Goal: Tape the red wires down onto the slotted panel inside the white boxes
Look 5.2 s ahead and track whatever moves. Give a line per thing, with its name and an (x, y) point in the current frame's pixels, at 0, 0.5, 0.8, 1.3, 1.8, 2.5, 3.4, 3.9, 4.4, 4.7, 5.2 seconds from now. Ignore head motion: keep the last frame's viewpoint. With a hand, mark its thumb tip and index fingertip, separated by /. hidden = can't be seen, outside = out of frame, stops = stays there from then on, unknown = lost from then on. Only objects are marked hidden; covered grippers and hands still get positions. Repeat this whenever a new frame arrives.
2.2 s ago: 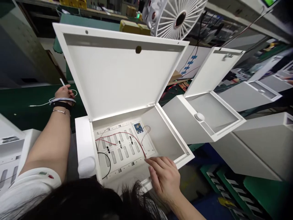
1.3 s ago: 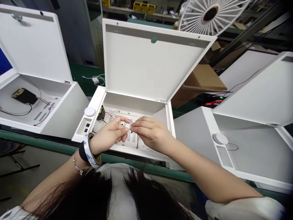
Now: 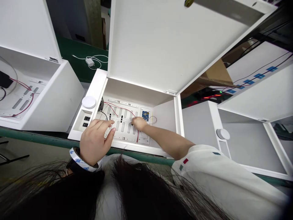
right hand: (135, 124)/(133, 125) (135, 123)/(131, 125) (132, 123)/(132, 122) (137, 125)/(141, 126) (137, 125)/(137, 125) (138, 126)/(129, 124) (132, 123)/(132, 124) (132, 122)/(133, 121) (131, 122)/(133, 120) (128, 123)/(133, 118) (134, 124)/(140, 118)

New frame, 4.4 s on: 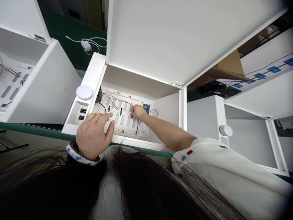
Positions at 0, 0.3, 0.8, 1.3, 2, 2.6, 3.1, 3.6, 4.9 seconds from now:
right hand: (131, 115)/(133, 113) (127, 116)/(133, 111) (134, 117)/(140, 111) (137, 118)/(142, 111) (134, 115)/(138, 111) (132, 117)/(138, 110) (132, 115)/(136, 110) (128, 116)/(134, 113) (130, 113)/(136, 112)

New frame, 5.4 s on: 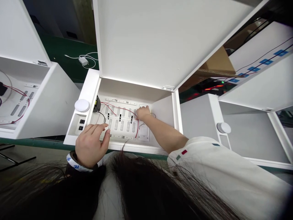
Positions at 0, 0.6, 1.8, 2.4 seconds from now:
roll of 3M tape: (78, 166) (80, 165) (79, 165) (70, 168)
right hand: (137, 119)/(139, 114) (128, 117)/(131, 114) (120, 118)/(124, 113) (125, 121)/(130, 114)

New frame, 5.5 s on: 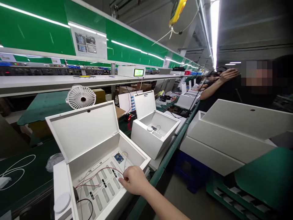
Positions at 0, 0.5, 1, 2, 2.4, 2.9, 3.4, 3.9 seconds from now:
white box with empty lock hole: (101, 180) (108, 176) (102, 172) (112, 163) stops
right hand: (121, 180)/(127, 183) (120, 167)/(127, 176) (83, 180)/(90, 179) unknown

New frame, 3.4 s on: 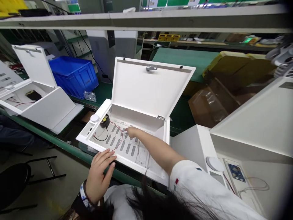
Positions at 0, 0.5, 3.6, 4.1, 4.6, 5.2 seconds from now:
roll of 3M tape: (85, 197) (70, 153) hidden (88, 130) (95, 130) (104, 121)
left hand: (112, 164)/(117, 156) (97, 138)/(101, 135) (100, 139)/(103, 136) unknown

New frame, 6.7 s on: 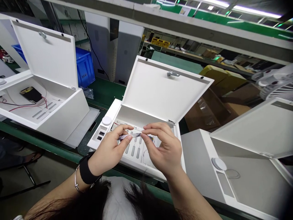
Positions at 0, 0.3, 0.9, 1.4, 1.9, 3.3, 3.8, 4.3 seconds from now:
roll of 3M tape: (125, 136) (124, 136) (125, 127) (113, 126) (100, 124) (93, 124) stops
left hand: (132, 136)/(134, 129) (131, 134)/(133, 134) (130, 126)/(132, 122) (124, 118)/(125, 118) (97, 123)/(96, 115) (90, 125)/(89, 117) stops
right hand: (145, 134)/(142, 134) (145, 134)/(141, 130) (133, 125)/(133, 129) (129, 118)/(128, 120) (119, 133)/(119, 132) (118, 137)/(118, 135) (118, 136)/(118, 134) (118, 134)/(120, 131)

